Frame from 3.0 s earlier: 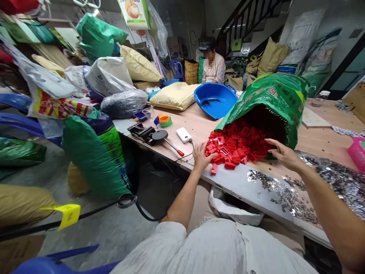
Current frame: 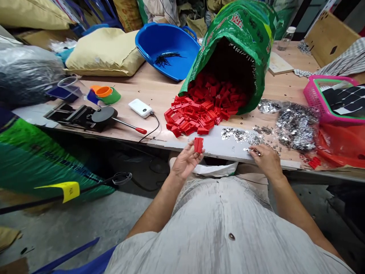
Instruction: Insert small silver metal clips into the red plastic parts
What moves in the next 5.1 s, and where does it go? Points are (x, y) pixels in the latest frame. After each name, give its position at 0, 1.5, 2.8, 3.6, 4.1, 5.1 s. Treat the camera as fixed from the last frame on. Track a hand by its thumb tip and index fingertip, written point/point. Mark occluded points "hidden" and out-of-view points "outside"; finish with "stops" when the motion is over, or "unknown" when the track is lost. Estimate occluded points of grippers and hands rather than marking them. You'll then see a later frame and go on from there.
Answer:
red plastic part: (198, 145) (211, 160) (217, 167) (218, 169) (210, 154) (214, 149)
small yellow-handled pick tool: (255, 151) (228, 160) hidden (233, 163) (241, 139) (239, 144)
left hand: (196, 148)/(196, 141) (217, 167)/(212, 156) (221, 172)/(221, 162) (222, 174)/(220, 163) (213, 159)/(209, 150) (216, 153)/(213, 141)
right hand: (250, 151)/(249, 149) (223, 162)/(221, 161) (220, 164)/(226, 162) (223, 169)/(223, 165) (239, 140)/(238, 139) (226, 147)/(226, 146)

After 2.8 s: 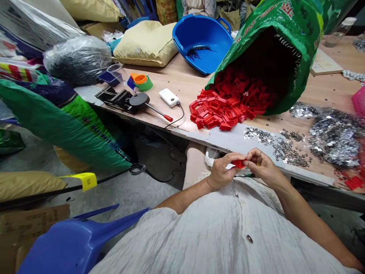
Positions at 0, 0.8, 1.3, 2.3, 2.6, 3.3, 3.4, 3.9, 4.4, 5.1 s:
red plastic part: (239, 164) (239, 165) (233, 150) (237, 145) (240, 147) (240, 147) (240, 147) (240, 147) (239, 147) (236, 143)
small yellow-handled pick tool: hidden (256, 162) (265, 141) (265, 144) (257, 148) (250, 155) (250, 155) (251, 155) (258, 149) (246, 148)
left hand: (244, 169)/(245, 159) (244, 171)/(243, 160) (236, 155)/(232, 145) (240, 149)/(238, 137) (244, 153)/(244, 140) (241, 149)/(242, 139) (242, 150)/(242, 139) (241, 148)/(242, 139) (244, 154)/(240, 142) (241, 149)/(244, 140)
right hand: (244, 161)/(249, 160) (246, 167)/(244, 163) (263, 141)/(262, 141) (251, 146)/(250, 145) (245, 150)/(248, 148) (249, 156)/(242, 153) (249, 155)/(241, 154) (249, 155)/(243, 155) (253, 152)/(251, 146) (246, 150)/(242, 149)

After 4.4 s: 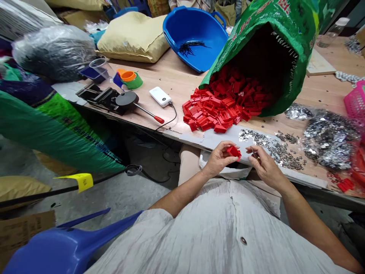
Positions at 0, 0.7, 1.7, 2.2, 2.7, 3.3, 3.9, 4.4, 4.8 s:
small yellow-handled pick tool: (254, 154) (242, 152) (240, 152) (237, 152) (240, 152) (240, 152) (248, 151) hidden hidden
left hand: (239, 160)/(235, 147) (236, 153)/(239, 143) (236, 153)/(237, 146) (236, 152)/(237, 145) (235, 153)/(238, 146) (235, 153)/(238, 146) (238, 155)/(236, 145) (234, 149)/(233, 153) (229, 151)/(231, 154)
right hand: (249, 157)/(246, 150) (242, 154)/(238, 152) (240, 154)/(236, 153) (238, 152)/(235, 152) (242, 154)/(237, 152) (242, 154)/(237, 153) (248, 155)/(243, 150) (242, 162)/(236, 150) (243, 156)/(234, 153)

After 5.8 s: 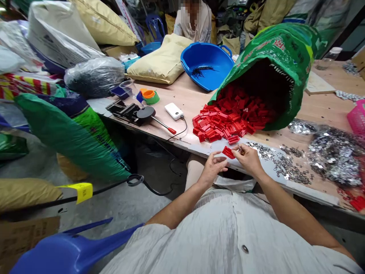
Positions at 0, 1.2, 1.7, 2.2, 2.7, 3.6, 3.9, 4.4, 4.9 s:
red plastic part: (229, 153) (242, 171) (244, 175) (244, 176) (246, 177) (245, 177) (245, 176) (246, 177) (248, 172)
small yellow-handled pick tool: hidden (278, 170) (258, 173) (262, 171) (258, 171) (254, 168) (255, 168) (259, 169) (265, 168)
left hand: (227, 162)/(221, 153) (239, 165)/(247, 166) (244, 167)/(246, 170) (244, 168)/(246, 170) (247, 170)/(247, 170) (245, 170)/(247, 172) (244, 169)/(247, 171) (246, 171)/(248, 171) (246, 168)/(248, 163)
right hand: (232, 151)/(232, 152) (275, 172)/(273, 171) (252, 171)/(248, 172) (254, 172)/(252, 172) (252, 173)/(252, 176) (254, 172)/(255, 175) (253, 173)/(253, 176) (250, 174)/(250, 177) (253, 169)/(255, 174)

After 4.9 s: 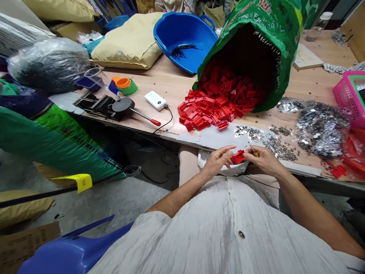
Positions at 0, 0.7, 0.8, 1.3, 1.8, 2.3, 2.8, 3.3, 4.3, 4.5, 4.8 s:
red plastic part: (238, 158) (235, 161) (235, 161) (224, 153) (219, 147) (220, 145) (226, 145) (223, 144) stops
small yellow-handled pick tool: (254, 151) (251, 156) (251, 156) (250, 146) (244, 135) (244, 136) (241, 146) (238, 143) (235, 148) (232, 147) (232, 147)
left hand: (235, 154)/(237, 148) (237, 165)/(240, 158) (237, 165)/(240, 159) (227, 157)/(225, 148) (222, 151)/(217, 143) (222, 149)/(221, 138) (228, 150)/(229, 138) (228, 149)/(225, 138) (227, 147)/(230, 139) stops
right hand: (242, 154)/(245, 158) (240, 160)/(240, 157) (240, 161)/(240, 157) (240, 148)/(239, 144) (240, 136)/(240, 137) (237, 139)/(239, 139) (230, 148)/(235, 147) (238, 146)/(233, 144) (234, 148)/(230, 148) stops

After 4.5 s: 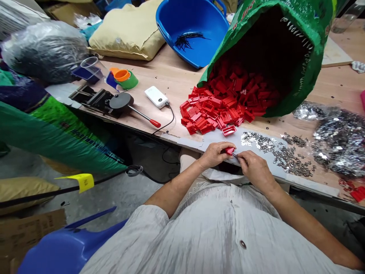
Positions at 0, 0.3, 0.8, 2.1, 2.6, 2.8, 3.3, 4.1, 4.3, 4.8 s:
red plastic part: (230, 151) (229, 151) (231, 163) (233, 164) (233, 163) (234, 163) (231, 168) hidden hidden hidden
red plastic part: (229, 130) (229, 130) (229, 130) (229, 130) (229, 130) (229, 130) (229, 130) (229, 130) (228, 130) (232, 138)
small yellow-handled pick tool: (238, 157) (239, 157) hidden hidden hidden hidden hidden (280, 154) (281, 153) (274, 157)
left hand: (232, 157)/(237, 149) (234, 158)/(236, 150) (229, 157)/(226, 161) (230, 157)/(233, 160) (231, 160)/(226, 164) (232, 164)/(225, 166) (229, 165)/(224, 168) (235, 160)/(232, 154) (230, 142)/(228, 129) (236, 145)/(233, 137)
right hand: (239, 158)/(235, 158) (239, 158)/(235, 157) (240, 169)/(233, 156) (243, 167)/(237, 159) (241, 165)/(239, 170) (239, 166)/(237, 172) (239, 167)/(237, 172) (275, 154)/(275, 155) (278, 154)/(277, 155) (270, 158)/(266, 156)

